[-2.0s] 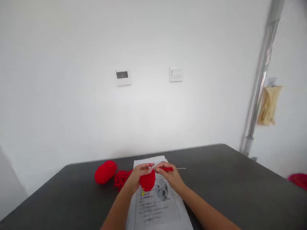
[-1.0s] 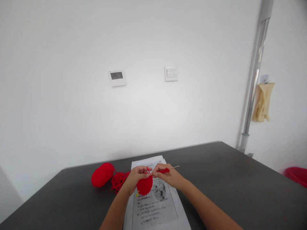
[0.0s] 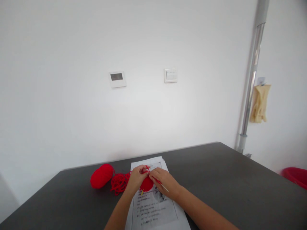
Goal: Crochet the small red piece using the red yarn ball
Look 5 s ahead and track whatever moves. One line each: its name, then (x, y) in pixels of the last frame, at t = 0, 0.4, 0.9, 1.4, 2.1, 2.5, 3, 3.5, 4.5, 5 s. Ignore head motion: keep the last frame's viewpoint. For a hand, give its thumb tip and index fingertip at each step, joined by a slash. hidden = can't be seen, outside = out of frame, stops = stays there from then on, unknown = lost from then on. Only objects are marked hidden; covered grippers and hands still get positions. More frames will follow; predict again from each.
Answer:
small red crochet piece: (147, 184) (146, 180) (147, 182) (149, 182) (150, 179) (150, 181) (152, 180) (150, 181) (148, 178) (147, 180)
crochet hook with red handle: (157, 181) (164, 169) (157, 178) (159, 178) (156, 182) (158, 182) (164, 180) (158, 181) (163, 172) (168, 163)
left hand: (149, 174)/(151, 168) (150, 171)/(151, 166) (150, 171)/(150, 168) (153, 171)/(152, 165) (152, 168)/(153, 164) (152, 170)/(151, 161) (154, 170)/(155, 165) (152, 169)/(152, 162) (151, 169)/(150, 164) (151, 170)/(150, 166)
right hand: (151, 179)/(149, 183) (154, 168)/(153, 173) (151, 175)/(149, 178) (152, 173)/(150, 175) (151, 174)/(148, 173) (153, 173)/(151, 176) (155, 174)/(151, 174) (153, 173)/(150, 175) (154, 171)/(152, 174) (158, 163)/(158, 168)

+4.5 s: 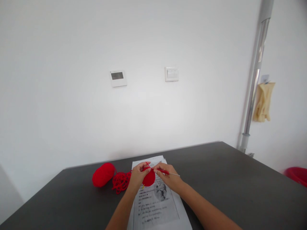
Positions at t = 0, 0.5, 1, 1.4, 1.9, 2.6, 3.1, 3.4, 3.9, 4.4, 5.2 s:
small red crochet piece: (149, 178) (148, 179) (147, 180) (145, 183) (146, 178) (146, 179) (148, 182) stops
crochet hook with red handle: (164, 171) (169, 163) (169, 163) (170, 164) (169, 165) (164, 177) (166, 170) (165, 174) (164, 175) (163, 173) (161, 179)
left hand: (152, 169)/(151, 163) (152, 169)/(151, 165) (151, 169)/(150, 164) (150, 173)/(151, 167) (150, 168)/(151, 166) (152, 172)/(152, 170) (151, 174)/(153, 166) (153, 173)/(154, 165) (152, 173)/(154, 167) (154, 171)/(154, 164) (154, 170)/(156, 165)
right hand: (155, 170)/(153, 173) (159, 163)/(159, 167) (161, 162)/(161, 166) (160, 166)/(160, 168) (158, 163)/(157, 166) (154, 175)/(149, 175) (155, 169)/(152, 172) (154, 173)/(151, 174) (154, 173)/(151, 174) (154, 170)/(152, 173) (154, 174)/(151, 175)

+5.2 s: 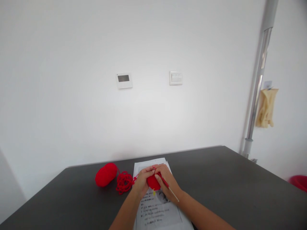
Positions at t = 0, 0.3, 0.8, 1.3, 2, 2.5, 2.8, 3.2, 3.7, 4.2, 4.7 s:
small red crochet piece: (153, 182) (149, 185) (145, 185) (144, 182) (141, 184) (143, 188) (143, 191) (146, 186) (147, 186) (150, 185) (150, 185)
crochet hook with red handle: (164, 181) (165, 178) (166, 175) (166, 171) (169, 168) (169, 169) (168, 168) (169, 167) (167, 179) stops
left hand: (157, 171)/(159, 167) (154, 176)/(157, 172) (151, 176)/(154, 170) (150, 173)/(152, 168) (149, 176)/(152, 173) (150, 182)/(151, 180) (149, 185)/(150, 182) (151, 177)/(150, 175) (153, 175)/(153, 174) (156, 172)/(154, 173) (156, 176)/(158, 167)
right hand: (157, 175)/(154, 176) (156, 176)/(153, 177) (156, 176)/(152, 175) (156, 170)/(154, 172) (159, 170)/(156, 174) (160, 172)/(158, 177) (159, 172)/(158, 177) (160, 166)/(156, 171) (156, 178)/(151, 178) (157, 176)/(152, 174) (158, 176)/(153, 177)

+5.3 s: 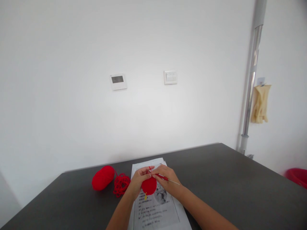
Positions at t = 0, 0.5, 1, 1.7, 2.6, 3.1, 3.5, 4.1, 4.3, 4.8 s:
small red crochet piece: (149, 185) (148, 183) (146, 187) (147, 191) (149, 186) (149, 185) (150, 185) (153, 181) (151, 180) (153, 183)
crochet hook with red handle: (163, 177) (165, 173) (168, 168) (168, 172) (160, 183) (159, 186) (160, 185) (160, 183) (156, 183) (163, 178)
left hand: (154, 175)/(154, 167) (153, 173)/(153, 167) (152, 178)/(154, 171) (154, 181)/(155, 179) (152, 176)/(152, 171) (150, 175)/(152, 170) (152, 174)/(152, 169) (154, 172)/(155, 168) (154, 171)/(154, 165) (154, 172)/(153, 165)
right hand: (154, 176)/(150, 176) (155, 172)/(153, 173) (158, 168)/(157, 171) (156, 177)/(157, 180) (153, 179)/(152, 183) (152, 180)/(150, 182) (152, 179)/(150, 182) (153, 178)/(148, 176) (152, 176)/(149, 175) (155, 173)/(154, 176)

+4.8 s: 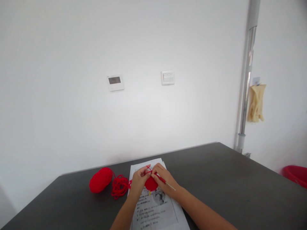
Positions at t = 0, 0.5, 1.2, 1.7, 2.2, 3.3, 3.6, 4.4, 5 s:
small red crochet piece: (151, 183) (151, 182) (151, 181) (149, 183) (147, 184) (143, 187) (142, 189) (141, 183) (144, 184)
crochet hook with red handle: (161, 179) (162, 182) (161, 183) (162, 177) (165, 170) (166, 168) (165, 169) (163, 183) (162, 179)
left hand: (153, 173)/(151, 165) (152, 171)/(153, 166) (152, 170)/(151, 164) (151, 174)/(151, 167) (150, 177)/(151, 169) (147, 177)/(148, 171) (147, 179)/(148, 174) (146, 175)/(146, 173) (148, 176)/(148, 174)
right hand: (154, 174)/(153, 177) (153, 176)/(150, 177) (153, 176)/(150, 177) (154, 174)/(153, 178) (154, 172)/(155, 176) (159, 167)/(158, 172) (158, 169)/(157, 173) (152, 181)/(148, 180) (152, 176)/(146, 178)

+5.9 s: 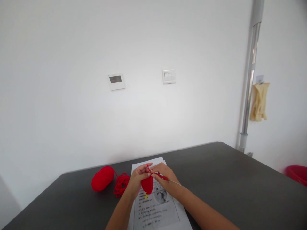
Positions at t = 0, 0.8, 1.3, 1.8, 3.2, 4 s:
small red crochet piece: (147, 185) (151, 182) (147, 190) (140, 185) (136, 184) (135, 185)
crochet hook with red handle: (163, 177) (158, 184) (160, 187) (162, 179) (164, 174) (165, 173)
left hand: (152, 174)/(152, 164) (155, 170)/(154, 163) (151, 180)/(155, 171) (146, 177)/(150, 168) (143, 176)/(147, 170) (143, 177)/(147, 172)
right hand: (153, 175)/(150, 175) (152, 177)/(149, 176) (150, 183)/(148, 182) (152, 179)/(148, 179) (153, 176)/(150, 177) (154, 173)/(151, 177)

